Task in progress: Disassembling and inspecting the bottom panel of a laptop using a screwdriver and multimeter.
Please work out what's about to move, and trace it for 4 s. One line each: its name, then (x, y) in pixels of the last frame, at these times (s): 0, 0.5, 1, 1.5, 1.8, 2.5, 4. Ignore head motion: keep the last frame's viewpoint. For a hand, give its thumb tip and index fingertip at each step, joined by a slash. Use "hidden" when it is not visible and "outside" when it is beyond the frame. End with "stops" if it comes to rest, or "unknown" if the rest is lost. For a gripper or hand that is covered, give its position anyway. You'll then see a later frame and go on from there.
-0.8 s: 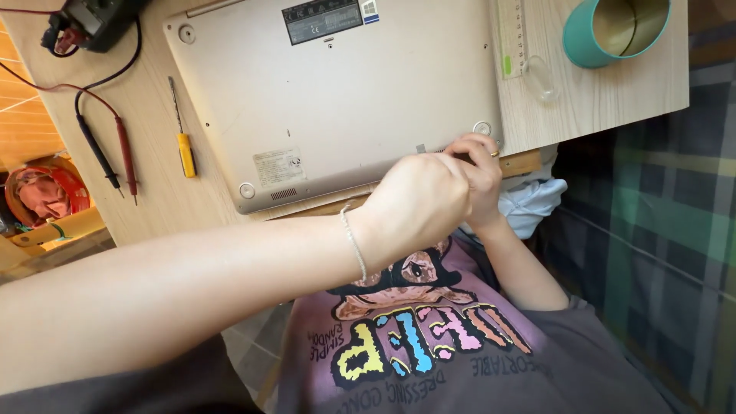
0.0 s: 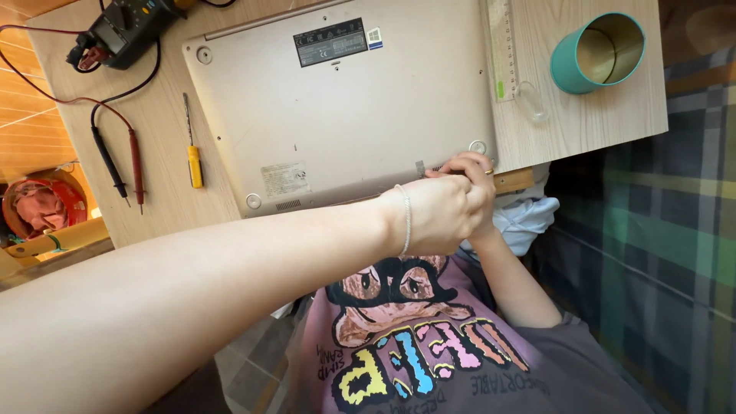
left hand: (448, 219)/(443, 197) (454, 196)/(449, 197) (439, 213)/(428, 197) (422, 176)/(418, 174) (425, 167)/(428, 166) (471, 181)/(473, 173) (445, 165)/(447, 159)
right hand: (431, 176)/(446, 171) (439, 184)/(447, 165) (421, 173)/(428, 160) (426, 177)/(434, 154) (423, 175)/(422, 170) (435, 172)/(446, 153) (426, 176)/(436, 152)

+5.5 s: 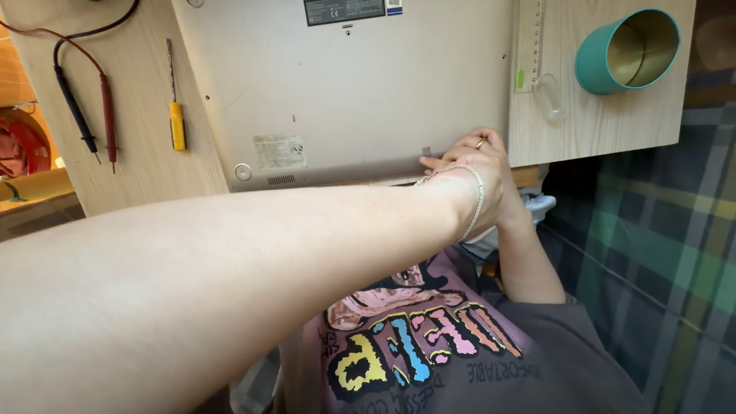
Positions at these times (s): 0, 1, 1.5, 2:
left hand: (458, 147)/(458, 127) (480, 190)/(487, 168) (466, 183)/(474, 155) (467, 187)/(474, 173)
right hand: (444, 176)/(447, 158) (448, 189)/(435, 177) (453, 163)/(463, 148) (452, 174)/(450, 162)

